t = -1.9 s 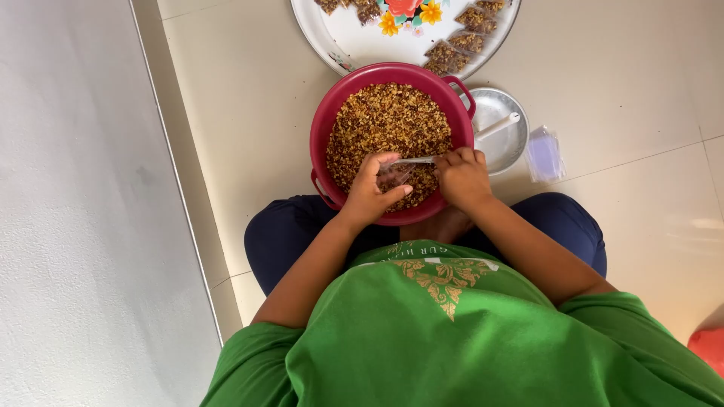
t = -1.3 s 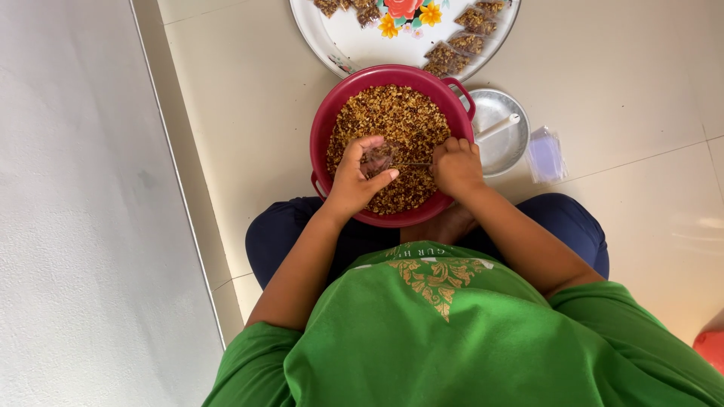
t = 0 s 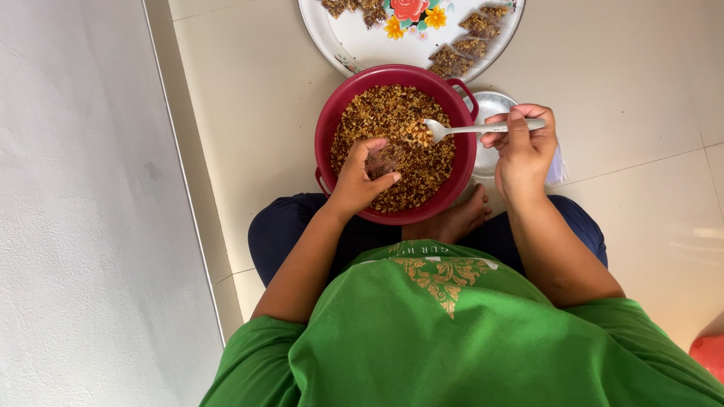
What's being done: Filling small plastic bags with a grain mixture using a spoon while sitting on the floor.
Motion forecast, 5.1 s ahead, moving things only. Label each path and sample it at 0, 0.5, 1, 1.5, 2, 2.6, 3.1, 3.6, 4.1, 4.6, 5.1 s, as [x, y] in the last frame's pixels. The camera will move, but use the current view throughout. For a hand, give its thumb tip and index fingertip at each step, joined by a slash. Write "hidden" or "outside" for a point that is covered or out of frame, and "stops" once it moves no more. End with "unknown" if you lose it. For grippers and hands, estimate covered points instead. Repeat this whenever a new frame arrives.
metal spoon: [477, 129] [470, 140] [471, 141] [470, 143] [465, 145] [434, 156] [435, 153] [425, 178] [436, 166] [496, 122] [491, 125]
small clear plastic bag: [381, 163] [384, 163] [386, 163] [387, 163] [388, 164] [388, 170] [378, 165] [365, 150] [389, 160] [399, 166] [400, 167]
left hand: [398, 173]/[384, 142] [402, 175]/[389, 141] [402, 177]/[390, 143] [400, 176]/[389, 142] [402, 178]/[392, 143] [393, 178]/[395, 159] [382, 171]/[383, 155] [374, 167]/[369, 152] [388, 177]/[388, 162] [389, 179]/[394, 167] [392, 186]/[395, 168]
right hand: [518, 110]/[518, 109] [510, 116]/[511, 117] [508, 120]/[510, 119] [504, 123]/[506, 121] [498, 129]/[501, 123] [455, 155]/[447, 159] [459, 150]/[452, 148] [444, 167]/[438, 167] [457, 154]/[451, 155] [535, 107]/[538, 105] [527, 100]/[534, 96]

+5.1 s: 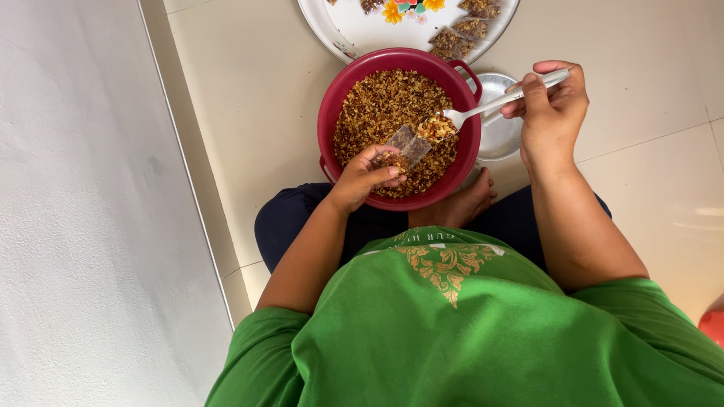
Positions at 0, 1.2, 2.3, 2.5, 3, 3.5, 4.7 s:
metal spoon: [496, 103] [485, 103] [438, 141] [443, 151] [468, 108] [433, 145] [477, 113]
small clear plastic bag: [404, 151] [404, 157] [399, 162] [402, 165] [393, 151] [385, 146] [395, 150]
left hand: [396, 171]/[398, 153] [399, 176]/[400, 154] [406, 180]/[404, 159] [408, 180]/[407, 159] [397, 167]/[396, 151] [386, 162]/[384, 142] [396, 163]/[393, 145]
right hand: [532, 75]/[538, 70] [510, 74]/[520, 69] [452, 141]/[447, 138] [440, 146]/[433, 146] [502, 98]/[502, 97] [452, 133]/[448, 135] [513, 97]/[514, 98]

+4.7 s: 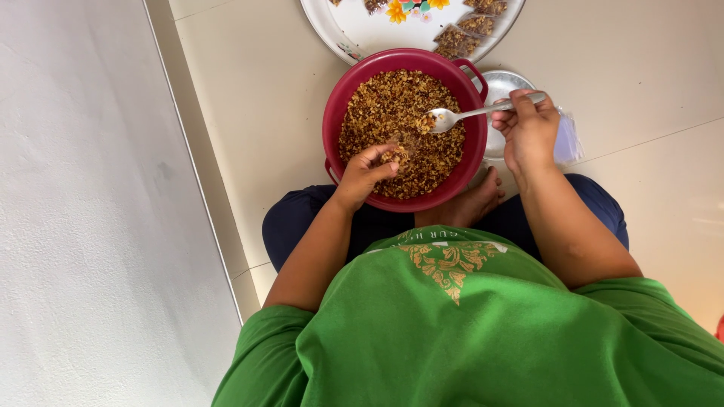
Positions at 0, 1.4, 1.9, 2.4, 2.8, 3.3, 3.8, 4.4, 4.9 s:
metal spoon: [481, 111] [471, 118] [461, 121] [458, 117] [434, 152] [451, 142] [486, 102] [473, 114] [438, 144]
small clear plastic bag: [398, 150] [403, 155] [404, 156] [385, 143] [390, 143] [390, 140] [399, 148] [402, 151] [401, 157]
left hand: [398, 163]/[396, 145] [403, 167]/[401, 152] [404, 171]/[401, 152] [391, 158]/[388, 142] [393, 159]/[390, 143] [383, 154]/[383, 139] [396, 164]/[398, 148] [400, 164]/[398, 146] [404, 172]/[402, 151]
right hand: [517, 94]/[519, 95] [505, 99]/[504, 98] [494, 107]/[493, 107] [492, 104]/[488, 105] [451, 137]/[449, 140] [474, 124]/[471, 127] [527, 83]/[527, 87] [507, 96]/[505, 100] [455, 141]/[452, 141]

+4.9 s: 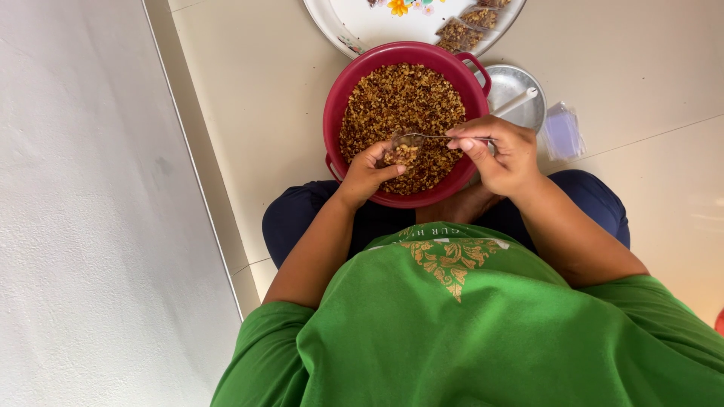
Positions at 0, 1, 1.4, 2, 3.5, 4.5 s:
metal spoon: [443, 138] [457, 151] hidden hidden [455, 148] hidden
small clear plastic bag: [404, 151] [407, 141] [417, 151] [424, 149] [414, 157] [420, 156]
left hand: [406, 167]/[405, 145] [408, 162]/[404, 137] [420, 170]/[419, 146] [412, 164]/[409, 141] [406, 142]/[409, 138] [415, 146]/[416, 141]
right hand: [461, 135]/[458, 135] [473, 149]/[481, 138] [419, 144]/[419, 139] [424, 136]/[422, 137] [420, 141]/[420, 145] [422, 144]/[424, 144]

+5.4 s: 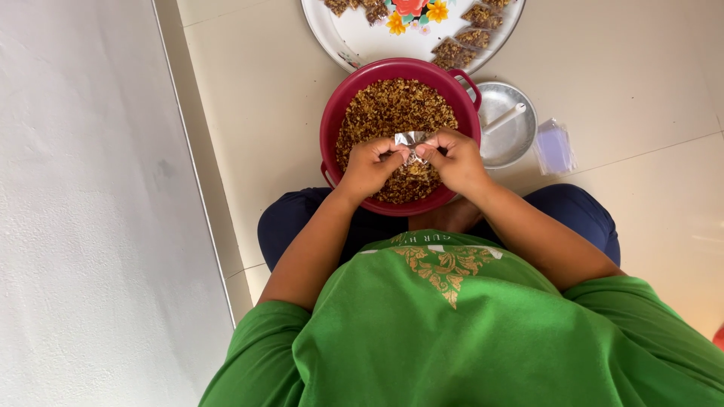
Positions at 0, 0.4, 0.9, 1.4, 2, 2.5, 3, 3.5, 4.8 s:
small clear plastic bag: [413, 154] [419, 149] [418, 151] [420, 164] [421, 157] [416, 171] [419, 166] [450, 22] [455, 52]
left hand: [403, 151]/[408, 148] [406, 148]/[409, 144] [403, 149]/[407, 142] [424, 171]/[423, 154] [419, 172]/[420, 159] [423, 179]/[424, 166] [417, 184]/[416, 173] [414, 178]/[418, 174] [413, 175]/[419, 165]
right hand: [417, 147]/[424, 152] [410, 157]/[413, 151] [413, 167]/[414, 138] [423, 147]/[426, 148] [427, 142]/[430, 146] [422, 168]/[419, 150] [427, 151]/[428, 151] [462, 7]/[463, 1] [466, 46]/[463, 47]

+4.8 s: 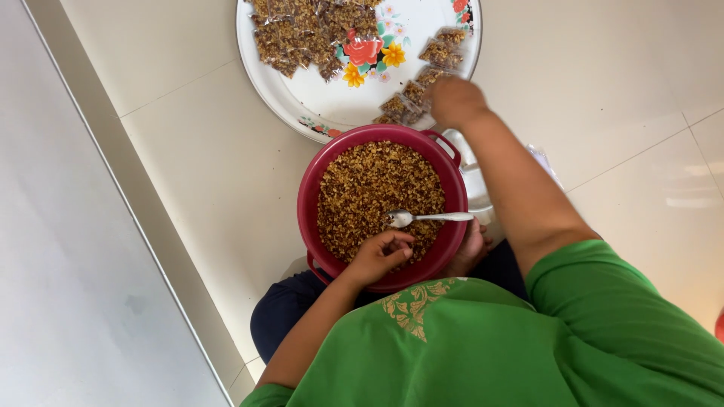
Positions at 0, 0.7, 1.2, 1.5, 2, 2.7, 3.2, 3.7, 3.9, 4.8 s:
small clear plastic bag: hidden hidden [538, 171] [587, 156] [454, 225] [423, 263] [426, 281] [419, 285] [419, 298] [413, 273]
left hand: [410, 252]/[413, 238] [404, 259]/[405, 248] [399, 256]/[401, 247] [395, 258]/[397, 249] [422, 278]/[437, 264] [409, 277]/[412, 272] [424, 303]/[431, 290] [414, 288]/[413, 282] [416, 286]/[413, 277] [412, 282]/[404, 281]
right hand: [437, 105]/[433, 103] [542, 180]/[556, 183] [546, 185]/[550, 187] [601, 159]/[596, 160] [468, 220]/[467, 220] [438, 245]/[439, 246] [424, 269]/[430, 265] [419, 276]/[427, 272] [416, 278]/[421, 276] [418, 268]/[416, 265]

